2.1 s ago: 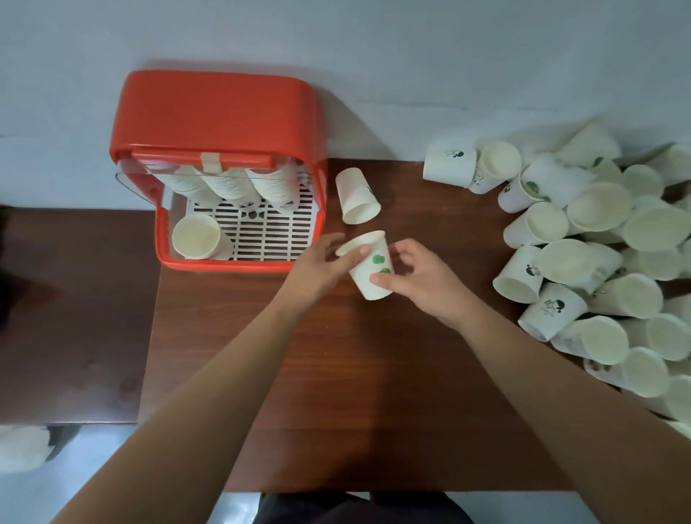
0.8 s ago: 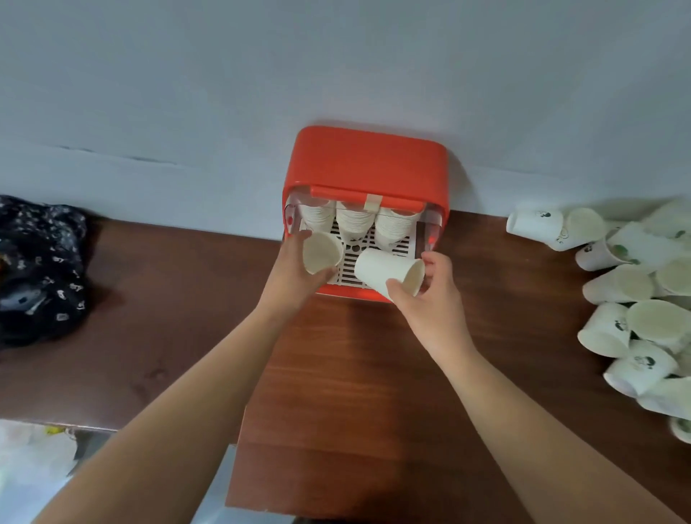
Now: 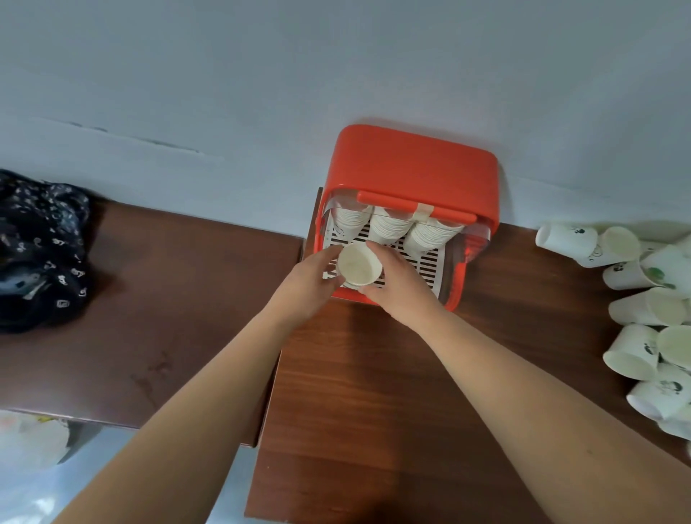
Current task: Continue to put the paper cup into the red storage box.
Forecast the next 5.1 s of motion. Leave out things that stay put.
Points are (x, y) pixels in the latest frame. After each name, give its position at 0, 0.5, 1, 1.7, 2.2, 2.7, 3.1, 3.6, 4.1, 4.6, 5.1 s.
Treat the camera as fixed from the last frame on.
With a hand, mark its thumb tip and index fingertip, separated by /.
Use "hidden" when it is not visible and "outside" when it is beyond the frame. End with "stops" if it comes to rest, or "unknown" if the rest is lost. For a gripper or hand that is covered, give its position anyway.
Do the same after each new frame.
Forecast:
white paper cup: (678, 425) (678, 425) (678, 425) (684, 412) (685, 439) (522, 375) (349, 284) (348, 263) hidden hidden hidden
white paper cup: hidden hidden outside outside outside outside (552, 353) (435, 275) (351, 248) (342, 261) (340, 262)
left hand: (342, 278)/(346, 244) (334, 281)/(330, 260) (612, 448)/(603, 425) outside outside (587, 432)/(547, 367) (400, 323)/(348, 264) (362, 297)/(346, 243) (309, 273)/(310, 254) (326, 255)/(322, 244) (323, 277)/(311, 265)
right hand: (358, 286)/(367, 240) (395, 301)/(406, 268) outside outside outside outside (537, 365)/(561, 309) (423, 290)/(457, 241) (344, 270)/(371, 225) (343, 290)/(349, 236) (374, 287)/(386, 254)

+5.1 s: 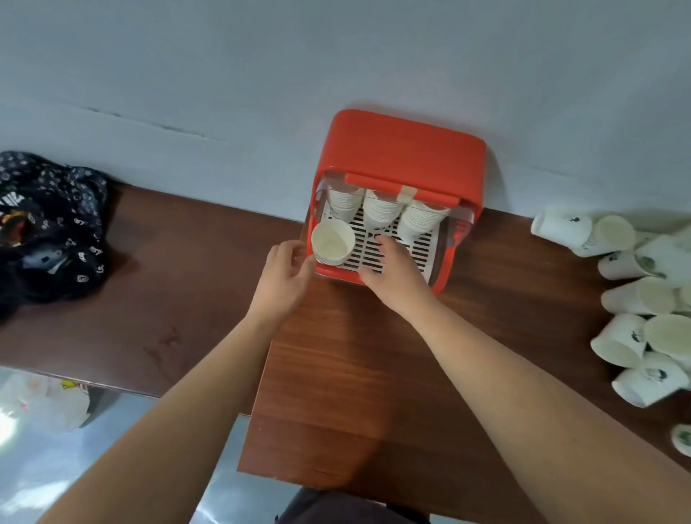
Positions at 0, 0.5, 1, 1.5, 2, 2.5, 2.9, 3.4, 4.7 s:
paper cup with black print: (561, 228) (561, 228) (561, 228) (549, 247) (521, 264) (355, 238) (337, 221) (332, 242) hidden
white paper cup: (607, 236) (607, 236) (607, 236) (588, 244) (576, 263) (457, 280) (418, 275) (371, 229) (334, 240)
left hand: (312, 255)/(303, 244) (491, 318)/(487, 307) (568, 242)/(567, 217) (551, 261)/(551, 228) (536, 282)/(516, 240) (375, 260)/(334, 211) (359, 244)/(324, 202) (317, 254)/(302, 226) (394, 322)/(390, 311)
right hand: (361, 266)/(375, 235) (582, 327)/(591, 308) (646, 265)/(652, 253) (611, 261)/(605, 260) (594, 272)/(599, 276) (463, 286)/(476, 260) (419, 277)/(433, 251) (364, 244)/(392, 204) (518, 318)/(521, 294)

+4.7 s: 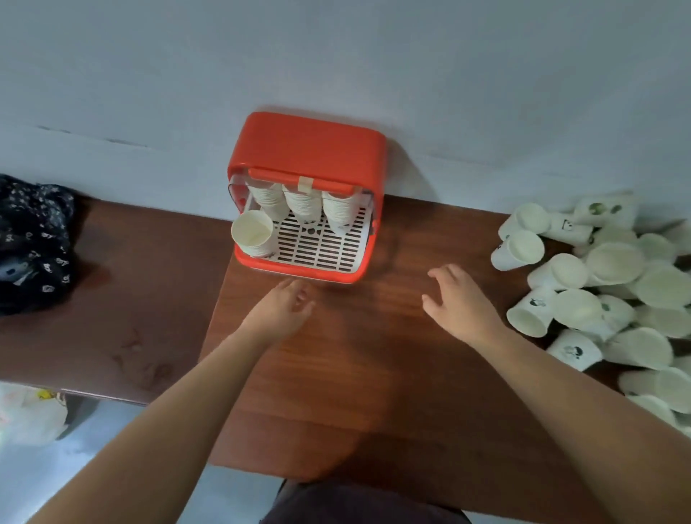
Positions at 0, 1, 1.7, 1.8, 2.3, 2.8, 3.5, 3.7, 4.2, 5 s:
white paper cup: (518, 251) (483, 250) (379, 267) (349, 262) (240, 221) (256, 230) hidden hidden hidden hidden
paper cup with green print: (525, 221) (510, 223) (437, 252) (416, 254) (330, 248) (282, 211) (263, 230) (257, 228) stops
left hand: (311, 305)/(309, 296) (490, 254)/(489, 254) (398, 286)/(372, 239) (366, 282)/(343, 237) (253, 236)/(219, 199) (258, 252)/(234, 204) (238, 233)/(238, 213) (242, 239)/(238, 211) (289, 311)/(281, 298) (545, 322)/(525, 312)
right hand: (424, 295)/(430, 273) (543, 236)/(539, 222) (455, 261)/(457, 257) (424, 262)/(435, 238) (309, 266)/(334, 226) (263, 221)/(289, 189) (260, 250)/(266, 211) (253, 248)/(267, 217) (397, 316)/(411, 293) (599, 361)/(613, 357)

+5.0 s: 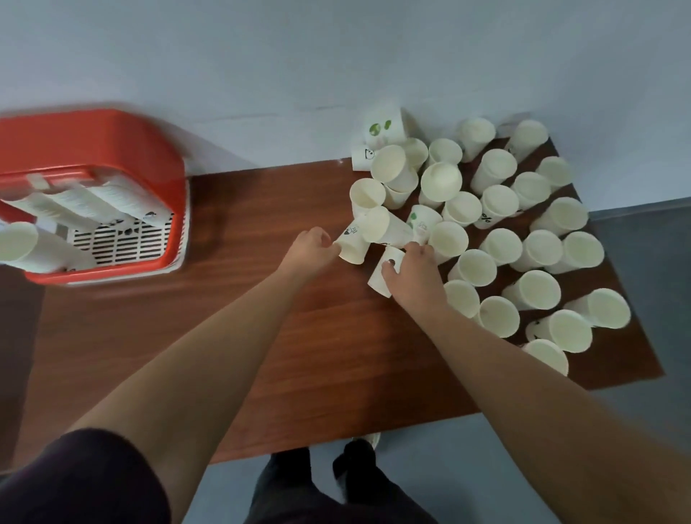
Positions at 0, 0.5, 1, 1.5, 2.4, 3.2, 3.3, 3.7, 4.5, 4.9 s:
paper cup with black print: (352, 242) (354, 241) (253, 251) outside outside hidden hidden hidden hidden hidden
paper cup with black print: (387, 271) (381, 267) (329, 260) (162, 260) (47, 248) outside outside outside (16, 244) (16, 244)
paper cup with black print: (385, 227) (385, 227) (385, 227) (385, 227) (385, 227) (385, 227) (385, 227) (385, 227) (385, 227) (353, 235)
left hand: (337, 244)/(328, 242) (353, 243)/(340, 237) (245, 254)/(231, 254) outside outside outside outside outside (41, 307)/(45, 297) (221, 266)/(222, 255)
right hand: (386, 263)/(405, 256) (376, 261)/(408, 249) (320, 255)/(340, 240) (141, 266)/(167, 226) (19, 251)/(44, 216) outside outside outside (120, 278)/(142, 257) (328, 254)/(340, 234)

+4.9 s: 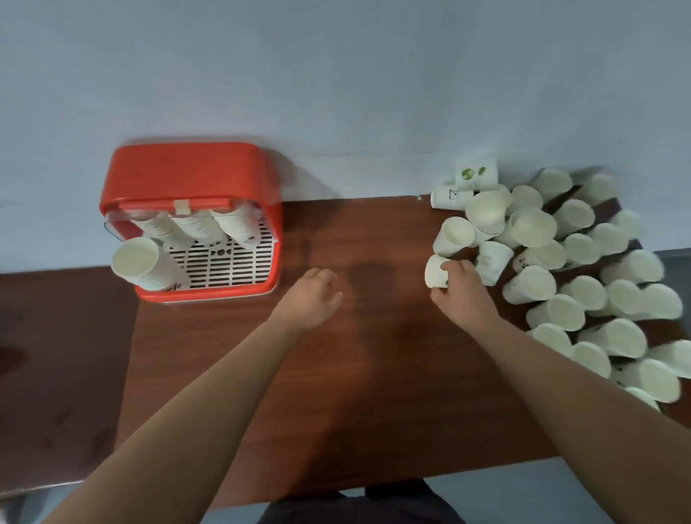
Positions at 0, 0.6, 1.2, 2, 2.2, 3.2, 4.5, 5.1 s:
paper cup with black print: (438, 271) (430, 287) (386, 274) (131, 276) (85, 253) (144, 258) (141, 253) (141, 253)
white paper cup: (453, 236) (453, 236) (455, 237) (279, 266) (240, 266) (206, 256) (206, 268) (206, 268)
left hand: (337, 297)/(333, 285) (446, 278)/(428, 254) (408, 272)/(389, 249) (155, 285)/(109, 256) (103, 256)/(45, 230) (156, 274)/(122, 248) (236, 335)/(225, 321) (539, 363)/(520, 338)
right hand: (436, 292)/(444, 273) (444, 289)/(446, 272) (456, 256)/(457, 248) (284, 272)/(286, 268) (242, 272)/(243, 269) (193, 269)/(207, 231) (344, 324)/(363, 302) (641, 409)/(659, 387)

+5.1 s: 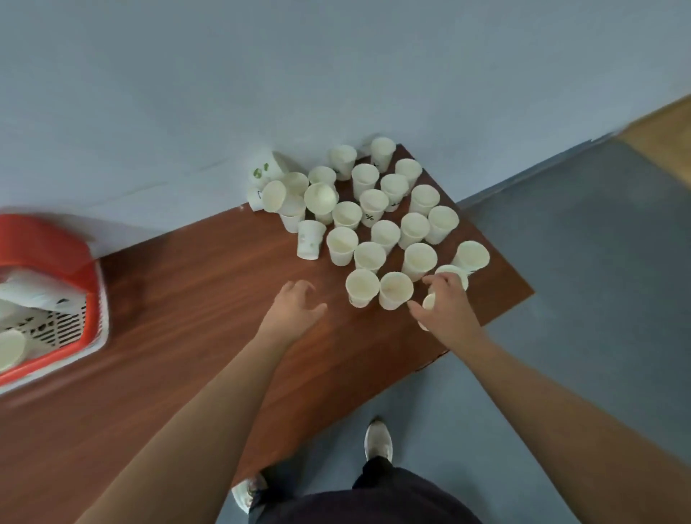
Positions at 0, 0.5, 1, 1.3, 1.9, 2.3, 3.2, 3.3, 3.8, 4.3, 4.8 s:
paper cup with green print: (362, 286) (362, 286) (347, 287) (263, 297) outside outside hidden hidden hidden hidden hidden
white paper cup: (395, 290) (393, 288) (384, 288) (331, 283) (101, 314) (53, 324) (31, 335) (33, 335) (30, 338) (30, 338) hidden
left hand: (325, 304)/(313, 291) (371, 300)/(344, 267) (360, 301)/(339, 271) (284, 312)/(247, 279) outside outside (5, 345)/(6, 332) (15, 350)/(11, 333) (33, 381)/(27, 367) (266, 321)/(262, 304) (428, 332)/(419, 292)
right hand: (410, 307)/(423, 284) (394, 298)/(408, 268) (386, 300)/(393, 270) (331, 295)/(335, 262) (85, 333)/(90, 289) (32, 341)/(41, 297) (25, 356)/(25, 316) (24, 356)/(29, 317) (91, 334)/(105, 304) (355, 309)/(367, 285) (448, 330)/(455, 312)

